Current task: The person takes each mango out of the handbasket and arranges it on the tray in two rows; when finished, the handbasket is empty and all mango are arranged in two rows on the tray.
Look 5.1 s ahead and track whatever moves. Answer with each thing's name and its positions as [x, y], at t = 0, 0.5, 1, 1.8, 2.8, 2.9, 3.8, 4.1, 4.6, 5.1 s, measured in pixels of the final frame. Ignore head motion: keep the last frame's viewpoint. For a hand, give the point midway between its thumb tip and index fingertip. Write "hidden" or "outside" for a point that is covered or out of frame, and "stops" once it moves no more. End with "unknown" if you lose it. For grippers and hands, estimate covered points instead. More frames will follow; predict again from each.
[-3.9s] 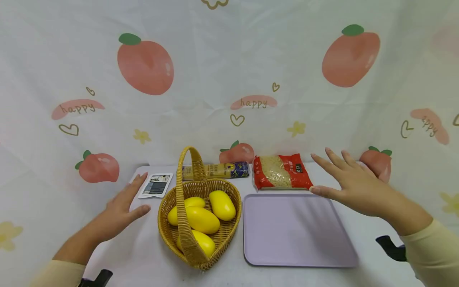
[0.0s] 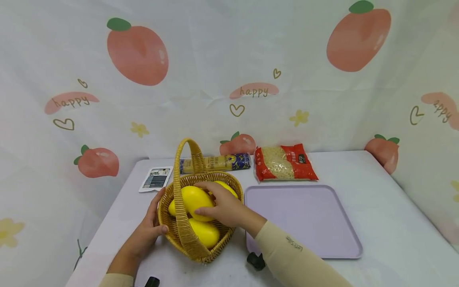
yellow mango: [198, 203] [211, 197] [233, 197] [268, 189] [274, 198] stops
right hand: [191, 198] [206, 192] [231, 191] [268, 182] [274, 189] [274, 189] [290, 171] [293, 165] [287, 166] [255, 184]

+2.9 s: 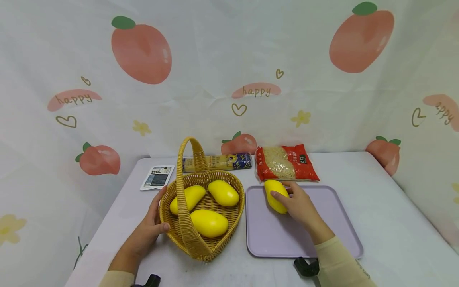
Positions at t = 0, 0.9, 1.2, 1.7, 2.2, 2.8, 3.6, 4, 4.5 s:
yellow mango: [208, 223] [208, 223] [208, 223] [208, 223] [208, 223] [208, 223] [204, 221] [203, 226] [203, 214]
right hand: [275, 189] [291, 171] [295, 165] [289, 165] [257, 183] [214, 189] [193, 223] [191, 230] [193, 216]

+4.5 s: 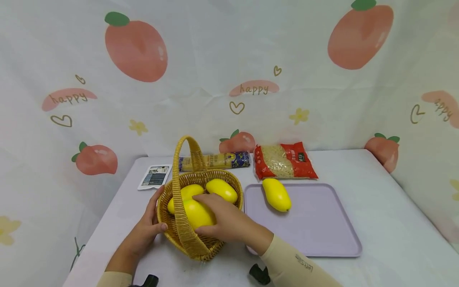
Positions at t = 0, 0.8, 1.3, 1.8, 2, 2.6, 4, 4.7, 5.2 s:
yellow mango: [199, 214] [242, 201] [263, 191] [286, 179] [297, 176] [306, 180] [309, 193] stops
right hand: [191, 215] [237, 200] [259, 189] [286, 175] [297, 171] [306, 175] [308, 186] [310, 183] [315, 170]

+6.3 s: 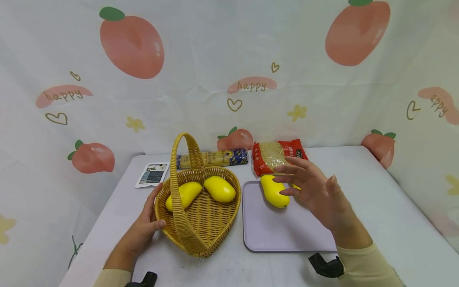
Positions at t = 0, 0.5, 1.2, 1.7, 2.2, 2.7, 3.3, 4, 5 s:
yellow mango: [219, 189] [219, 189] [219, 189] [212, 189] [206, 194] [204, 194] [201, 193] [204, 187] [237, 214]
right hand: [304, 166] [254, 184] [205, 191] [200, 186] [202, 194] [201, 195] [201, 194] [202, 186] [235, 214]

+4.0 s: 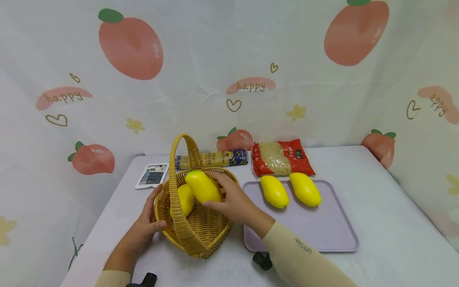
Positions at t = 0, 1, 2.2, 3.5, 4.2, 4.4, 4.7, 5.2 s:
yellow mango: [204, 188] [236, 215] [278, 224] stops
right hand: [201, 187] [234, 215] [276, 226] [276, 225] [284, 215] [284, 207] [285, 196] [290, 179]

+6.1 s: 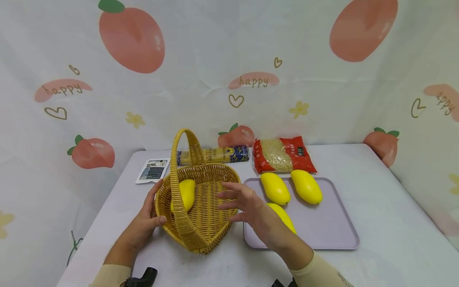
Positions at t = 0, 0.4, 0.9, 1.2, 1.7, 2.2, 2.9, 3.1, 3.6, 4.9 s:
yellow mango: [185, 195] [185, 195] [185, 195] [185, 195] [185, 193] [178, 206] [178, 211] [178, 207] [178, 200] [211, 206]
right hand: [232, 187] [215, 176] [196, 174] [186, 177] [180, 192] [176, 206] [179, 214] [178, 211] [176, 201] [207, 204]

